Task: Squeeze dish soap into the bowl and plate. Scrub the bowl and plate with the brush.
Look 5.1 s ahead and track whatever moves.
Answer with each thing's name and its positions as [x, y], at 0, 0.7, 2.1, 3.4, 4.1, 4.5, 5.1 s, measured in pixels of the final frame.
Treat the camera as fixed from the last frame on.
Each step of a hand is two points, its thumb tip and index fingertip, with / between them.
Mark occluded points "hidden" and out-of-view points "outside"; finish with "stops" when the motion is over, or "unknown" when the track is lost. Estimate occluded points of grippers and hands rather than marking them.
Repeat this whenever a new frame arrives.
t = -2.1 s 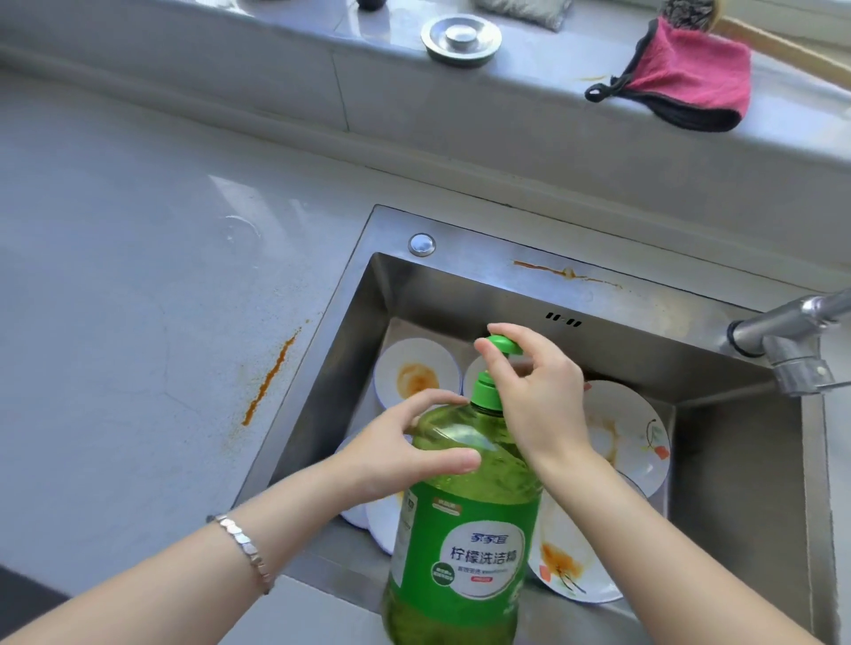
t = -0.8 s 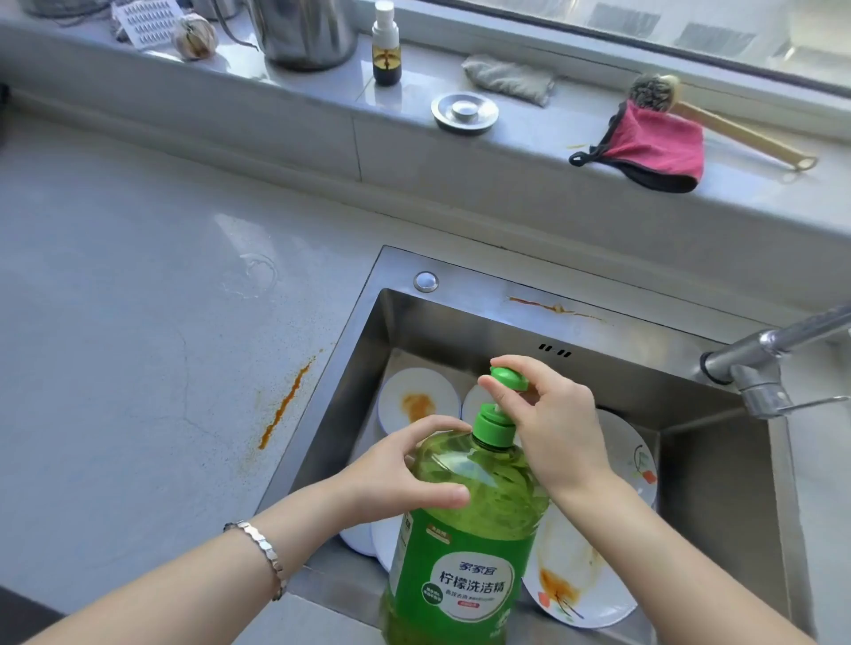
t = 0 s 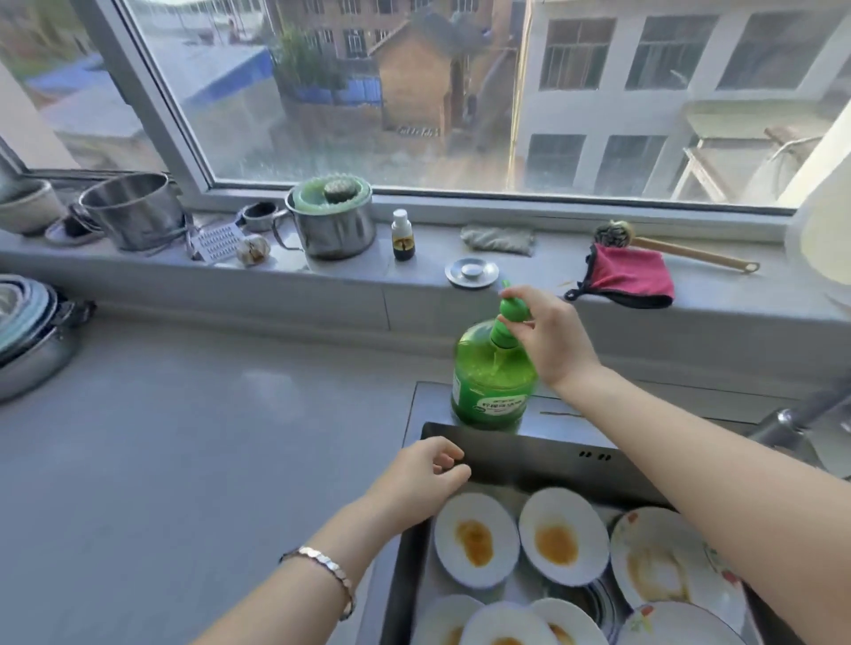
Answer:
green dish soap pump bottle: [493, 372] [486, 357] stops
long-handled dish brush: [665, 247] [665, 247] [655, 428] outside outside outside outside
blue-rimmed bowl with blue flowers: [509, 629] [509, 629] [509, 629] outside outside outside outside
left hand: [466, 465]/[463, 455] [613, 372]/[614, 383] [546, 521]/[545, 516] outside/[646, 635] outside/[681, 634] outside/[667, 605] outside/[672, 597]
right hand: [504, 317]/[501, 289] [669, 296]/[659, 302] [675, 445]/[663, 445] outside outside outside outside

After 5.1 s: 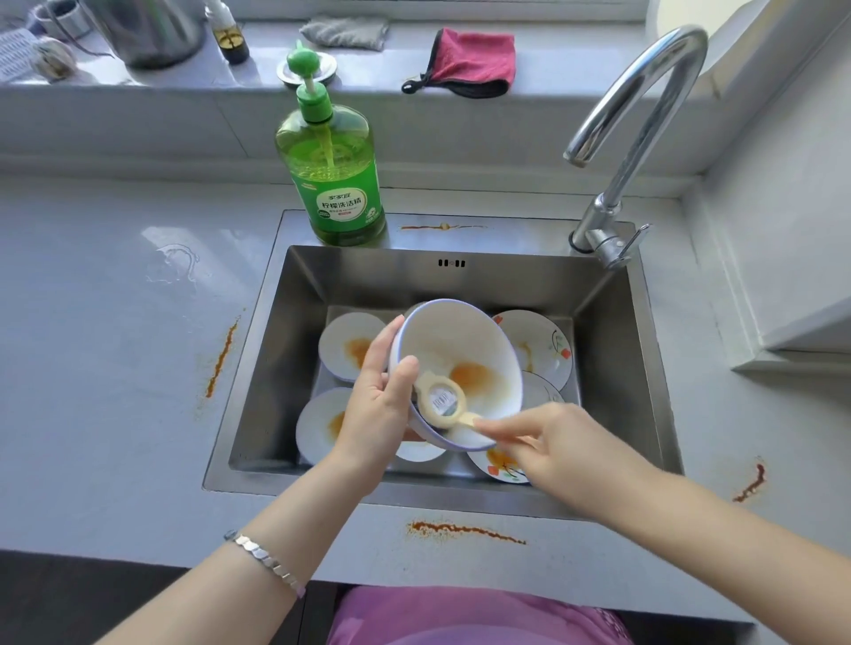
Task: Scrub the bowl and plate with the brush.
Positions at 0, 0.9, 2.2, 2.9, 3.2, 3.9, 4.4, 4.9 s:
long-handled dish brush: [479, 423] [477, 423] [553, 353] [538, 435] [578, 360] [493, 444] [485, 452] [488, 456]
blue-rimmed bowl with blue flowers: [456, 374] [455, 388] [431, 382] [483, 319] [454, 320] [457, 411] [450, 394] [444, 390]
left hand: [413, 354]/[412, 313] [413, 366]/[416, 324] [390, 345]/[404, 313] [499, 380]/[421, 306] [418, 340]/[387, 283] [424, 386]/[444, 336] [415, 364]/[428, 324] [417, 349]/[436, 322]
right hand: [491, 437]/[455, 425] [496, 435]/[456, 417] [560, 370]/[545, 331] [514, 368]/[524, 337] [568, 351]/[564, 323] [500, 445]/[471, 441] [496, 462]/[464, 452] [498, 463]/[466, 443]

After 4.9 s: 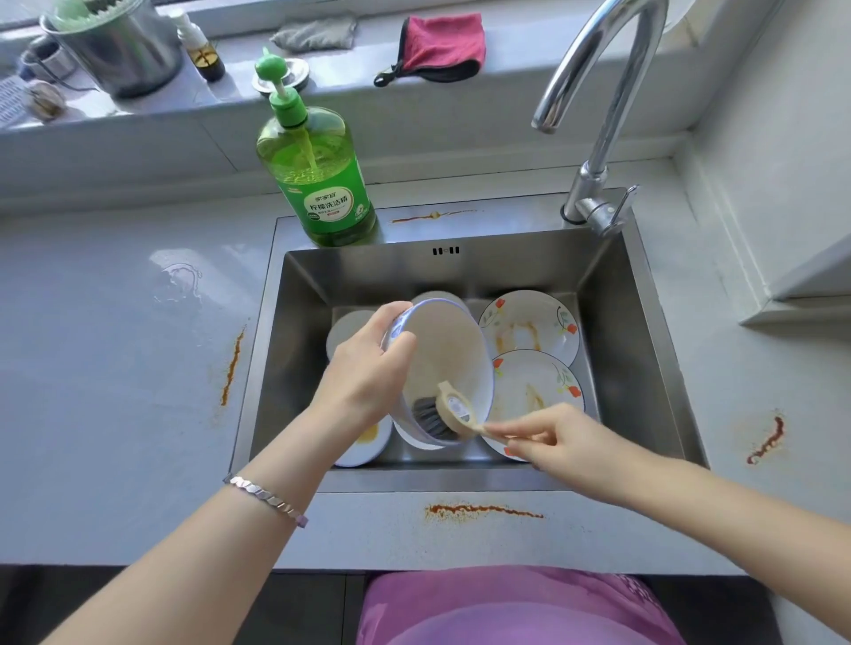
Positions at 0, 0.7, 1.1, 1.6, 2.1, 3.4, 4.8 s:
long-handled dish brush: [489, 432] [553, 372] [557, 389] [544, 384] [478, 408] [527, 380] [473, 390]
blue-rimmed bowl with blue flowers: [439, 371] [425, 369] [462, 384] [457, 332] [449, 359] [464, 406] [465, 323]
left hand: [407, 334]/[424, 306] [385, 327]/[410, 313] [444, 315]/[459, 313] [426, 352]/[387, 299] [421, 341]/[428, 283] [435, 360]/[460, 338] [406, 297]/[423, 271]
right hand: [501, 438]/[466, 421] [565, 380]/[542, 350] [515, 400]/[518, 396] [503, 370]/[510, 384] [493, 400]/[457, 391] [545, 375]/[490, 373] [481, 392]/[454, 359]

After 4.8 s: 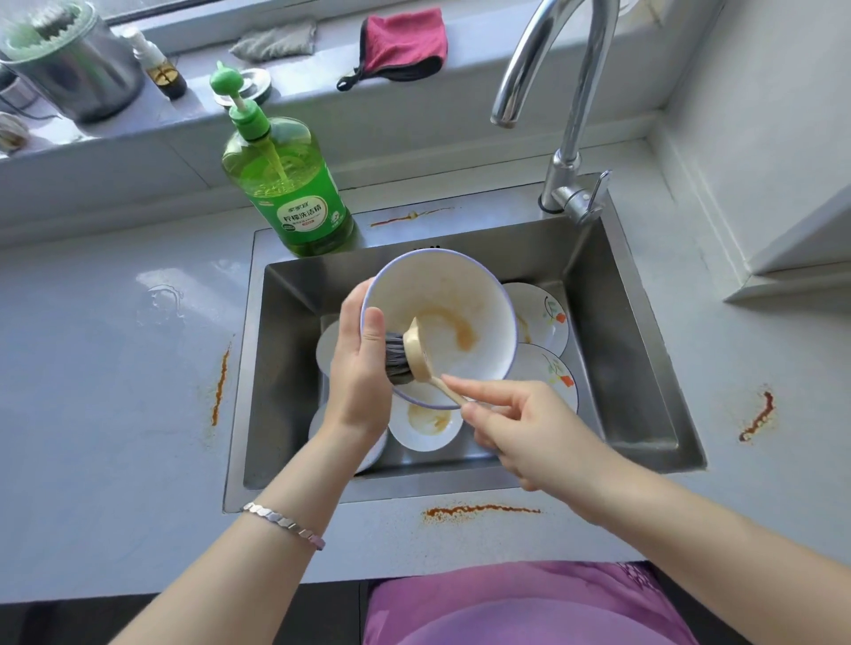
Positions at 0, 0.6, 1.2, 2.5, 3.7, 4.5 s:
long-handled dish brush: [452, 394] [475, 413] [577, 356] [510, 381] [512, 350] [552, 361]
blue-rimmed bowl with blue flowers: [439, 326] [436, 351] [415, 370] [445, 394] [431, 382] [467, 377]
left hand: [376, 304]/[393, 276] [381, 312]/[403, 292] [362, 342]/[376, 323] [456, 399]/[450, 381] [424, 410]/[426, 387] [427, 414]/[436, 388]
right hand: [460, 395]/[430, 363] [486, 411]/[447, 394] [560, 361]/[549, 331] [529, 402]/[482, 372] [515, 361]/[487, 334] [517, 409]/[511, 306]

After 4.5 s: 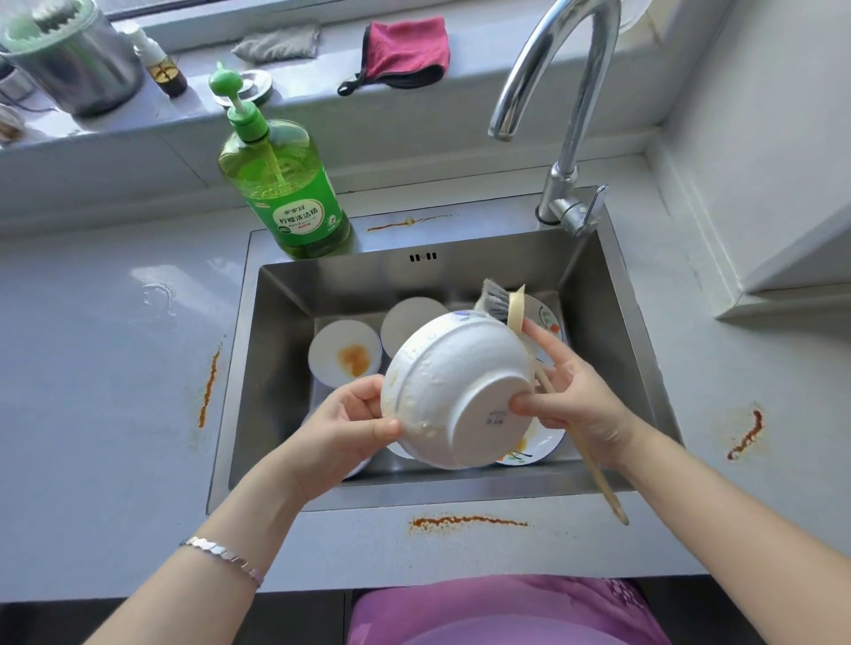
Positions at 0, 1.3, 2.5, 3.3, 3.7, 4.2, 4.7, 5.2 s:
long-handled dish brush: [543, 376] [518, 341] [513, 338] [468, 351] [481, 361] [496, 372] [501, 406] [512, 370]
blue-rimmed bowl with blue flowers: [457, 390] [435, 376] [416, 340] [390, 321] [391, 322] [397, 310] [412, 344] [417, 353]
left hand: [415, 427]/[426, 399] [434, 401]/[429, 382] [405, 369]/[400, 341] [380, 312]/[380, 307] [388, 314]/[385, 307] [392, 298]/[389, 291] [408, 336]/[407, 325] [408, 340]/[407, 330]
right hand: [506, 424]/[504, 319] [517, 350]/[490, 319] [516, 341]/[495, 320] [472, 369]/[453, 329] [475, 371]/[458, 331] [491, 374]/[481, 341] [497, 402]/[484, 368] [508, 375]/[492, 343]

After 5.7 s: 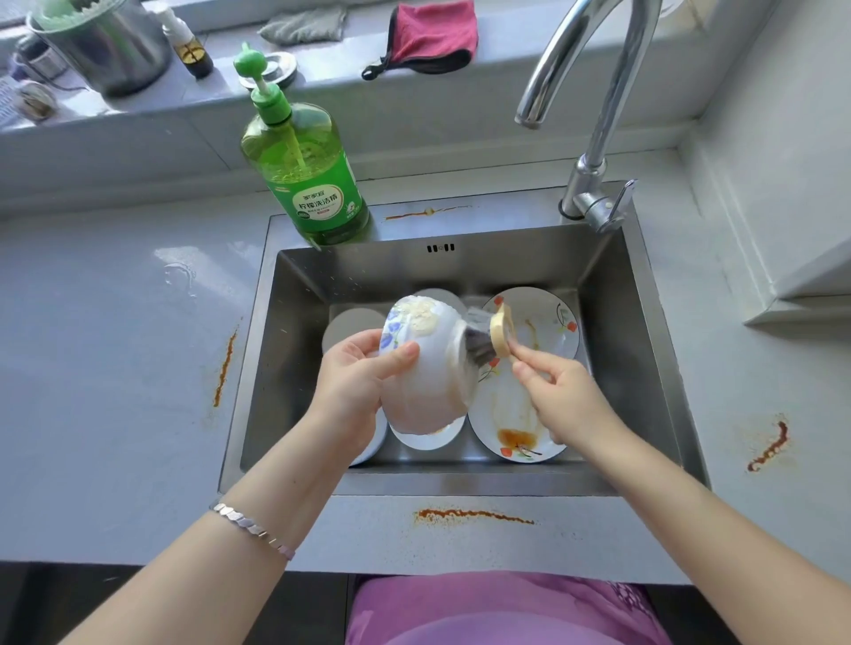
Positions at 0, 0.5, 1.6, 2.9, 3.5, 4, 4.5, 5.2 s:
long-handled dish brush: [513, 354] [491, 387] [453, 380] [586, 353] [533, 355] [481, 359] [460, 370] [429, 414]
blue-rimmed bowl with blue flowers: [427, 364] [396, 372] [313, 374] [420, 410] [390, 441] stops
plain white bowl: [428, 434] [428, 434] [428, 434] [531, 384] [471, 387] [412, 372] [400, 369] [392, 381]
left hand: [415, 344]/[415, 336] [389, 354]/[386, 349] [314, 381]/[310, 374] [413, 449]/[413, 447] [430, 382]/[428, 355] [378, 372]/[366, 331] [360, 362]/[345, 320] [352, 362]/[342, 331]
right hand: [514, 358]/[501, 331] [487, 393]/[476, 369] [454, 391]/[446, 391] [570, 371]/[566, 363] [516, 380]/[505, 361] [487, 380]/[464, 333] [462, 374]/[436, 336] [473, 416]/[423, 383]

